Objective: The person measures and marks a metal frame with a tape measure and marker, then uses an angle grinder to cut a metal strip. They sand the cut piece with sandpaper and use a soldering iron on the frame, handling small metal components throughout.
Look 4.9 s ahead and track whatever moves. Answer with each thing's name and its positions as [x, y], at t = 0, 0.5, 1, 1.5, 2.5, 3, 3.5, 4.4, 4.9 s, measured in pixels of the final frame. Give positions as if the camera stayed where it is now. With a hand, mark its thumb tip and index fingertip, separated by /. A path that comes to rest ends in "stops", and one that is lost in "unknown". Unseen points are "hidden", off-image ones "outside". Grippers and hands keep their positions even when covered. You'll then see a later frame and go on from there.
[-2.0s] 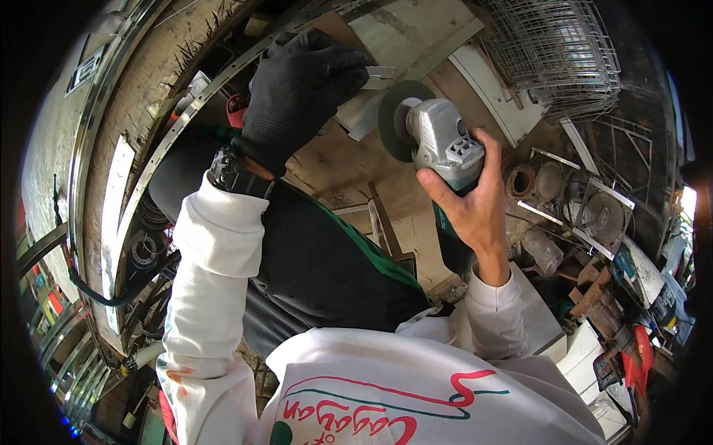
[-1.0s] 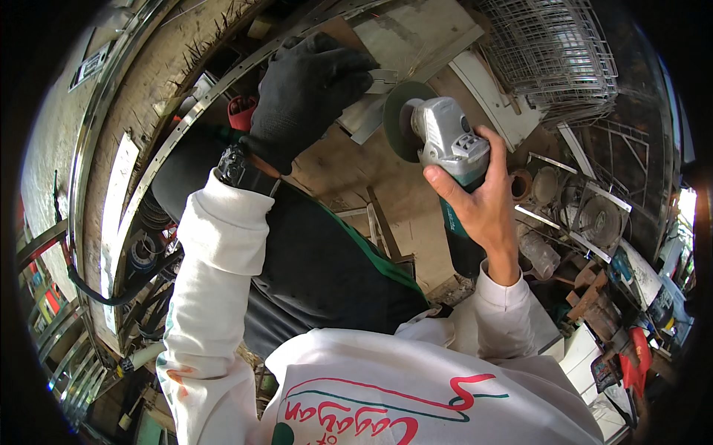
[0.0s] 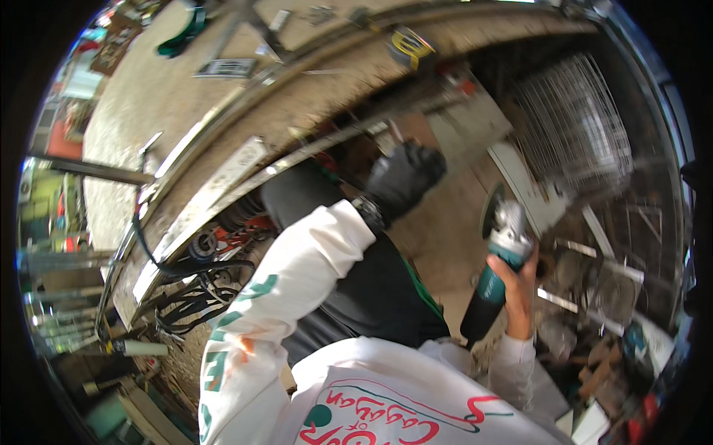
teal angle grinder: [501, 261] [493, 261] [501, 252] [517, 160] [488, 117] [469, 106] stops
long perforated metal hinge strip: [284, 165] [284, 165] [284, 165] [284, 165] [290, 166] [250, 174] [197, 201] [222, 165] [222, 165]
small metal hinge piece: [391, 136] [318, 141] hidden hidden hidden hidden hidden hidden hidden
yellow and black tape measure: [409, 47] [409, 47] [409, 47] [409, 47] [409, 47] [409, 47] [409, 47] [368, 74] [292, 176]
left hand: [429, 177]/[440, 165] [318, 147]/[322, 135] [317, 72]/[325, 70] [493, 250]/[484, 203] [257, 213]/[251, 194] [227, 202]/[221, 197] [187, 237]/[169, 224] [307, 182]/[272, 123] [311, 212]/[303, 153]
right hand: [490, 258]/[515, 230] [487, 257]/[511, 227] [495, 246]/[515, 210] [511, 155]/[503, 148] [475, 118]/[492, 127] [385, 132]/[369, 106] [284, 127]/[272, 117] [352, 60]/[372, 52] [310, 155]/[310, 146]

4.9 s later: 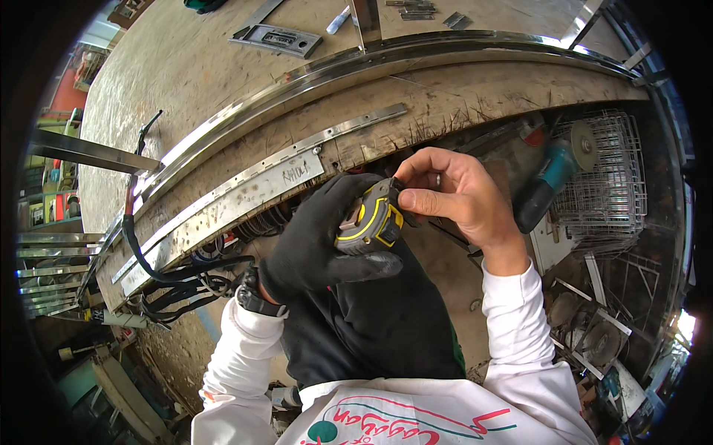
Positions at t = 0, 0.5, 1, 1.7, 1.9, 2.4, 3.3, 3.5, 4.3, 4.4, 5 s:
long perforated metal hinge strip: [262, 166] [262, 166] [211, 200] [218, 206] [219, 215] [311, 167] [184, 251] stops
yellow and black tape measure: [371, 219] [269, 225] [219, 268] [234, 257] [233, 257] [275, 180] [260, 201] [261, 202] [267, 201] [266, 200] [267, 195]
left hand: [387, 269]/[382, 185] [276, 239]/[284, 180] [213, 263]/[221, 229] [236, 254]/[241, 220] [237, 255]/[240, 218] [290, 190]/[290, 144] [282, 194]/[273, 171] [278, 191]/[272, 173] [273, 190]/[272, 179] stops
right hand: [401, 199]/[395, 181] [394, 96]/[381, 92] [363, 115]/[361, 111] [362, 120]/[361, 110] [373, 135]/[376, 128] [416, 111]/[411, 99] [399, 118]/[398, 104] [398, 118]/[400, 106] [391, 123]/[391, 112] [391, 123]/[390, 111] [399, 127]/[388, 111]

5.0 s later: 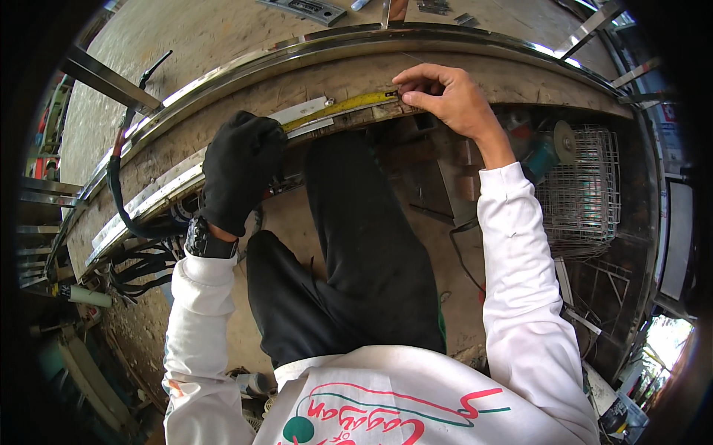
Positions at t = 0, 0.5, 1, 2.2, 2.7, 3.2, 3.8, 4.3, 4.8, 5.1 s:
yellow and black tape measure: [273, 139] [270, 143] [270, 146] [267, 171] [271, 168] [264, 166] [248, 149] [284, 131] [286, 185] [289, 183]
white marker pen: [361, 3] [361, 3] [361, 3] [423, 82] [416, 73] [414, 72] stops
translucent blue marker cap: [358, 6] [358, 6] [358, 6] [411, 75] [404, 66] [402, 66] [403, 65] [403, 67] [393, 69] [397, 68]
left hand: [277, 135]/[276, 132] [276, 141]/[275, 139] [274, 143]/[276, 143] [276, 136]/[276, 129] [279, 129]/[280, 123] [273, 121]/[277, 114] [260, 155]/[266, 116] [298, 127]/[292, 105] [305, 125]/[300, 113] [307, 126]/[306, 116]
right hand: [405, 97]/[397, 82] [487, 32]/[483, 27] outside [401, 90]/[406, 80] [396, 89]/[404, 82] [397, 85]/[405, 80] [396, 87]/[406, 81] [393, 89]/[402, 81] [385, 94]/[395, 82] [386, 92]/[400, 84]

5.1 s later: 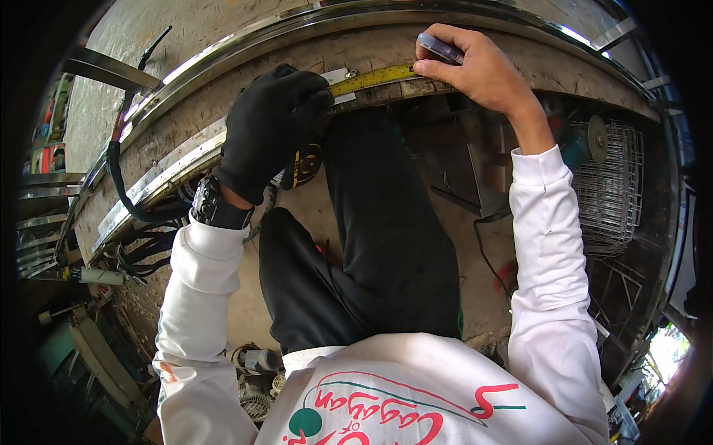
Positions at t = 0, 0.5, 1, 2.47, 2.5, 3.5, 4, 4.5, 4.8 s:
white marker pen: [442, 49] [444, 49] [428, 55] [440, 57] [440, 57] [517, 34] [487, 33] [514, 45] [558, 44]
translucent blue marker cap: [428, 41] [429, 40] [411, 51] [425, 52] [424, 53] [494, 1] [467, 22] [460, 32] [460, 32]
left hand: [324, 101]/[323, 90] [322, 96]/[315, 87] [319, 100]/[313, 88] [322, 109]/[311, 98] stops
right hand: [415, 67]/[430, 59] [419, 68]/[431, 63] [408, 75]/[407, 51] [423, 69]/[419, 59] [423, 71]/[420, 60] [503, 12]/[493, 18] [474, 32]/[473, 22] [508, 51]/[496, 32] [546, 43]/[523, 18]

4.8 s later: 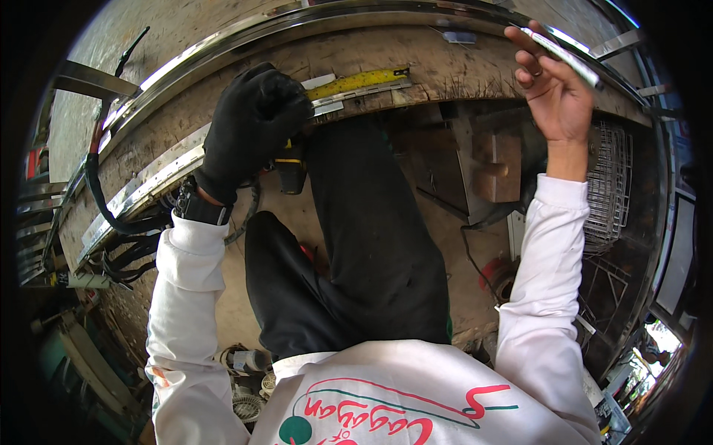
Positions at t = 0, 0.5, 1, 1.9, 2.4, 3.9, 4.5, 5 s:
yellow and black tape measure: [290, 171] [290, 172] [290, 172] [290, 172] [287, 176] [548, 31] [548, 50] [551, 54]
white marker pen: [560, 56] [444, 74] [440, 73] [440, 72] [505, 135] [547, 35] [554, 75] [567, 102]
welding torch with black hose: [123, 60] [123, 60] [123, 60] [123, 60] [123, 60] [123, 60] [87, 109] [92, 95]
left hand: [303, 109]/[295, 102] [297, 109]/[295, 101] [303, 109]/[293, 100] [301, 109]/[294, 99] [288, 103]/[284, 101] [106, 117]/[90, 113] [97, 134]/[96, 136] [105, 132]/[99, 129]
right hand: [548, 53]/[526, 25] [399, 81]/[397, 70] [389, 86]/[387, 75] [388, 87]/[386, 77] [495, 116]/[480, 97] [524, 15]/[557, 18] [534, 53]/[564, 48] [548, 77]/[577, 75]

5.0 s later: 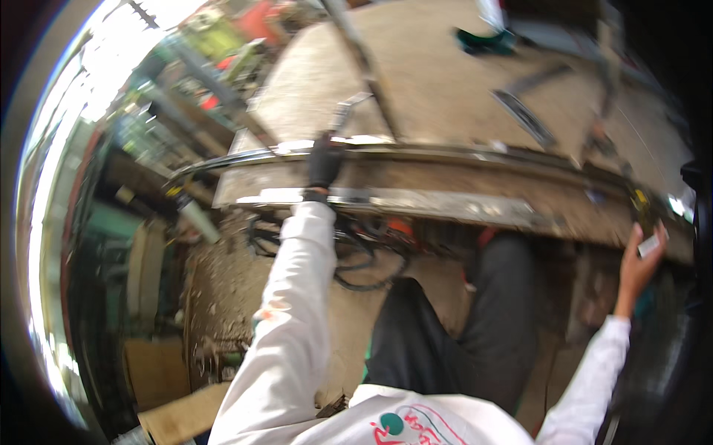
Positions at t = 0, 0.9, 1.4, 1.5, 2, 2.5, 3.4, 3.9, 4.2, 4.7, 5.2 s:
long perforated metal hinge strip: [412, 206] [412, 206] [412, 206] [412, 206] [368, 208] [373, 211] [413, 238] [430, 253] [438, 258] [445, 279] [440, 276]
white marker pen: [649, 245] [548, 310] [550, 304] [551, 288] [532, 212] [535, 222] [590, 356] [560, 350] [568, 354] [574, 394] [557, 380]
metal try square: [507, 96] [506, 91] [469, 72] [461, 75] [446, 150] [432, 273] [512, 324] [505, 341] [524, 352] [541, 365] [541, 366]
left hand: [340, 145]/[333, 138] [515, 101]/[491, 99] [475, 70]/[476, 70] [471, 76]/[466, 72] [443, 166]/[450, 118] [441, 275]/[452, 224] [495, 328]/[512, 316] [487, 342]/[527, 305] [505, 353]/[540, 324] [508, 360]/[545, 349] [506, 361]/[537, 348]
right hand: [640, 225]/[659, 221] [538, 301]/[549, 279] [540, 296]/[546, 280] [540, 282]/[543, 266] [528, 218]/[522, 203] [534, 227]/[528, 218] [581, 342]/[590, 327] [547, 332]/[557, 325] [555, 330]/[569, 328] [569, 378]/[579, 373] [555, 357]/[556, 349]

